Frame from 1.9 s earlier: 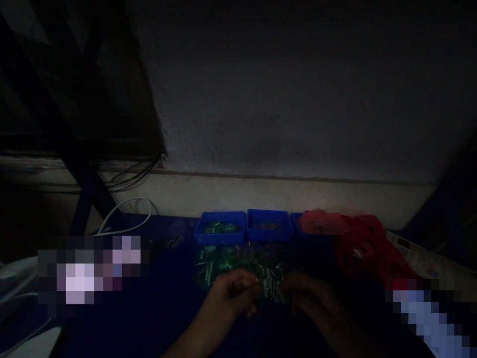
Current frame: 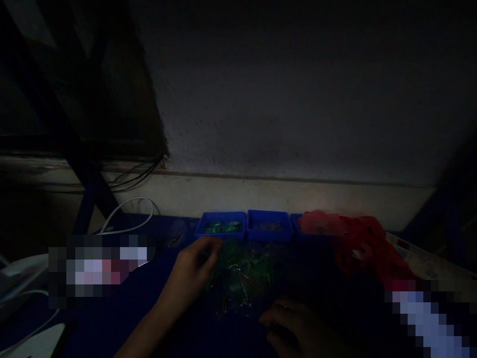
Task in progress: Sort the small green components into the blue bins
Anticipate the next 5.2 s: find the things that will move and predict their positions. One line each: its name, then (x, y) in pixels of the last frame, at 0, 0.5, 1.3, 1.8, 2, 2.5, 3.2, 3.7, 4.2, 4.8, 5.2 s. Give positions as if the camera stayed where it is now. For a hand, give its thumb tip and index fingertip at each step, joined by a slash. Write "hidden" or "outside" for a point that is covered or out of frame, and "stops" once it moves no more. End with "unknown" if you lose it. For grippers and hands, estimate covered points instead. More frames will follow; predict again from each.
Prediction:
clear bag of green components: (217, 263) (273, 322) (274, 316) (270, 301) (271, 300) (272, 304) (270, 306) (268, 301) (267, 299) (271, 298) (271, 295)
left hand: (223, 248)/(226, 250) (273, 336)/(268, 326) (276, 318)/(272, 326) (282, 314)/(275, 313) (279, 317)/(268, 308) (276, 313)/(265, 319) (268, 314)/(272, 318) (264, 308)/(268, 307) (272, 295)/(268, 307) (274, 294)/(269, 306) (271, 296)/(262, 310)
right hand: (272, 337)/(257, 325) (272, 325)/(264, 318) (277, 314)/(266, 307) (277, 301)/(269, 288) (275, 301)/(267, 295) (273, 308)/(270, 299) (273, 306)/(268, 304) (274, 300)/(269, 294) (277, 296)/(268, 300) (280, 295)/(273, 305) (280, 295)/(273, 290)

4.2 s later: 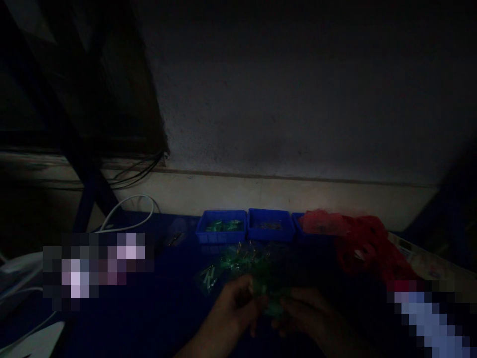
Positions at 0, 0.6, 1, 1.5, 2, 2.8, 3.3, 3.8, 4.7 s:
clear bag of green components: (269, 299) (273, 299) (273, 295) (274, 291) (273, 287) (271, 288) (225, 224) stops
clear bag of green components: (209, 275) (209, 275) (209, 275) (209, 275) (209, 275) (209, 275) (209, 275) (209, 292) (211, 333)
left hand: (274, 295)/(270, 307) (276, 295)/(271, 307) (274, 296)/(264, 310) (267, 290)/(263, 298) (259, 276)/(266, 282) (262, 286)/(257, 263) (214, 229)/(212, 221) unknown
right hand: (279, 296)/(270, 300) (282, 295)/(275, 305) (282, 295)/(275, 290) (285, 290)/(282, 289) (289, 286)/(278, 284) (290, 291)/(279, 292) (275, 304)/(267, 300) (273, 327)/(259, 325) (270, 323)/(261, 292)

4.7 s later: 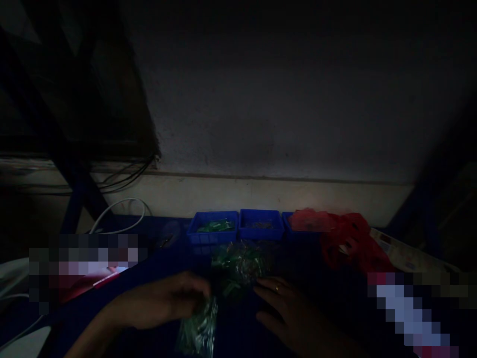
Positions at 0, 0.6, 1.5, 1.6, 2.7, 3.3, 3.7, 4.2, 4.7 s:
clear bag of green components: (199, 326) (227, 306) (255, 328) (256, 323) (258, 287) (257, 298) (257, 307) (259, 295) (256, 306)
left hand: (200, 303)/(208, 307) (228, 295)/(236, 300) (251, 321)/(252, 328) (254, 314)/(253, 325) (259, 297)/(261, 311) (258, 302)/(262, 286) (256, 293)/(263, 289) (254, 295)/(262, 275) (251, 293)/(258, 303)
right hand: (258, 317)/(251, 289) (263, 302)/(256, 278) (270, 291)/(264, 290) (272, 284)/(265, 290) (266, 299)/(261, 268) (266, 295)/(262, 279) (264, 296)/(263, 290) (268, 291)/(267, 275) (269, 289)/(269, 304)

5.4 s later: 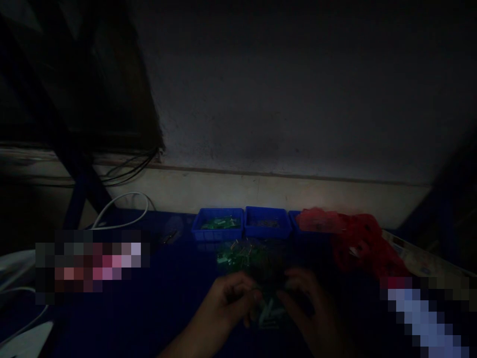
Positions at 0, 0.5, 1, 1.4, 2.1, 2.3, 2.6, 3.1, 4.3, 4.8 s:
clear bag of green components: (270, 305) (279, 300) (271, 285) (262, 283) (261, 281) (273, 302) (272, 293) (251, 264) (219, 222) (219, 222)
left hand: (265, 291)/(258, 303) (265, 299)/(277, 299) (261, 285)/(260, 284) (255, 275)/(256, 291) (262, 293)/(251, 296) (267, 319)/(264, 321) (262, 294)/(257, 293) (240, 259)/(234, 265) (227, 262)/(229, 259) (220, 260)/(224, 264)
right hand: (281, 290)/(279, 278) (271, 327)/(268, 285) (277, 285)/(269, 277) (279, 285)/(269, 282) (279, 296)/(268, 290) (268, 316)/(262, 292) (275, 295)/(266, 290) (275, 290)/(266, 284) (272, 307)/(263, 306) (270, 307)/(262, 305)

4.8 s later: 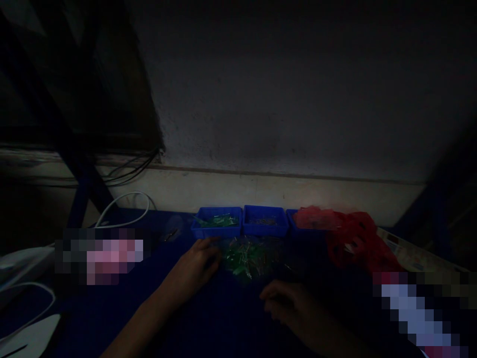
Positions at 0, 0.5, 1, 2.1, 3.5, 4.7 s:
clear bag of small metal parts: hidden (219, 252) (259, 290) (264, 298) (259, 301) (265, 302)
left hand: (219, 257)/(222, 261) (220, 252)/(229, 251) (252, 286)/(255, 286) (261, 308)/(263, 310) (248, 322)/(255, 319) (261, 297)/(258, 320)
right hand: (266, 301)/(259, 299) (267, 303)/(259, 301) (266, 294)/(260, 289) (268, 295)/(267, 299) (264, 302)/(262, 309) (268, 290)/(267, 301)

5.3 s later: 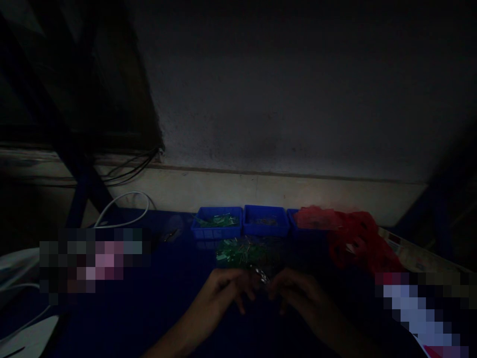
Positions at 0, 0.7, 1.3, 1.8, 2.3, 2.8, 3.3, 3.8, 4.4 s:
clear bag of small metal parts: (261, 277) (263, 280) (284, 277) hidden hidden hidden hidden hidden hidden
left hand: (254, 277)/(264, 289) (253, 293)/(262, 292) (253, 303)/(267, 307) (252, 313)/(264, 321) (252, 311)/(265, 321) (251, 311)/(266, 319) (251, 313)/(266, 318) (250, 313)/(264, 320) (251, 315)/(263, 325)
right hand: (278, 286)/(269, 294) (285, 297)/(266, 290) (289, 271)/(293, 287) (288, 274)/(279, 260) (290, 269)/(282, 259) (271, 216)/(270, 210) (286, 254)/(283, 243) (298, 270)/(292, 275) (301, 274)/(291, 274)

